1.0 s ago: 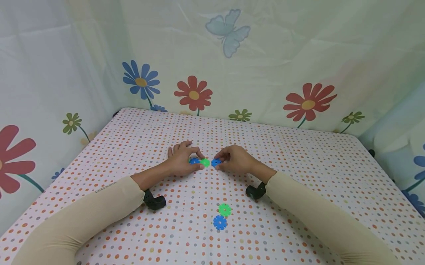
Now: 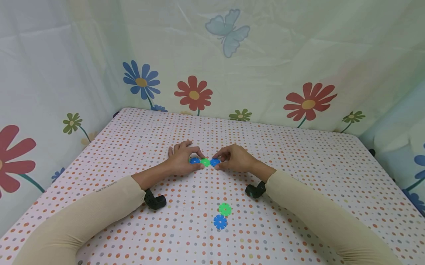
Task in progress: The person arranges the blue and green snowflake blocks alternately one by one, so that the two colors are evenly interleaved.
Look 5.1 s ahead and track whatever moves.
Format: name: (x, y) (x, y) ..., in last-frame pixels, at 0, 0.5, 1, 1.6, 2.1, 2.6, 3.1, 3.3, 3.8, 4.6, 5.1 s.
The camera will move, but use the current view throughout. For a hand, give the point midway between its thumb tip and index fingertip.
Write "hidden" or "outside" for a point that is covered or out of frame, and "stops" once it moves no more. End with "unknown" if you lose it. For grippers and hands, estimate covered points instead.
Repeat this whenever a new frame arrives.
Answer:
right hand: (223, 163) (223, 163) (223, 163) (225, 163) (225, 163) (226, 162) (229, 184) (227, 196) (227, 216) (231, 213) (232, 212)

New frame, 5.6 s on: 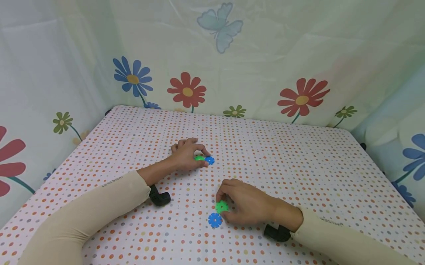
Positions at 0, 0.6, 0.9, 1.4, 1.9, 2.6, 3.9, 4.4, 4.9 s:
green snowflake block: (222, 206) (222, 201) (223, 195) (227, 175) (225, 166) (222, 161) stops
right hand: (228, 209) (230, 203) (230, 198) (235, 177) (233, 167) (230, 162) stops

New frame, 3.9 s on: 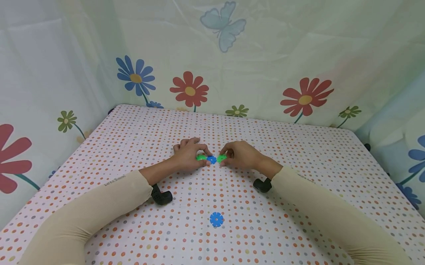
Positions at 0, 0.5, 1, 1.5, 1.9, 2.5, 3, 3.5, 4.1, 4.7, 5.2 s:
right hand: (229, 160) (231, 160) (231, 161) (231, 160) (231, 160) (231, 160) (226, 184) (223, 215) (222, 220) stops

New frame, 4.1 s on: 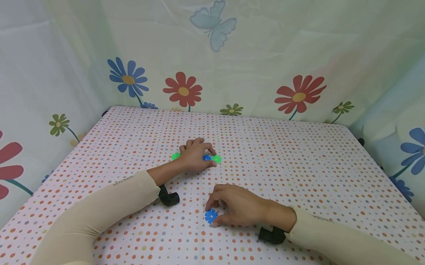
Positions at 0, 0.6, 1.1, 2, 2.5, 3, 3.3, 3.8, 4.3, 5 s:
blue snowflake block: (212, 216) (212, 217) (212, 217) (212, 217) (222, 194) (229, 170) (230, 161) (227, 157) stops
right hand: (219, 219) (220, 219) (220, 219) (219, 220) (229, 196) (237, 172) (238, 162) (235, 158) stops

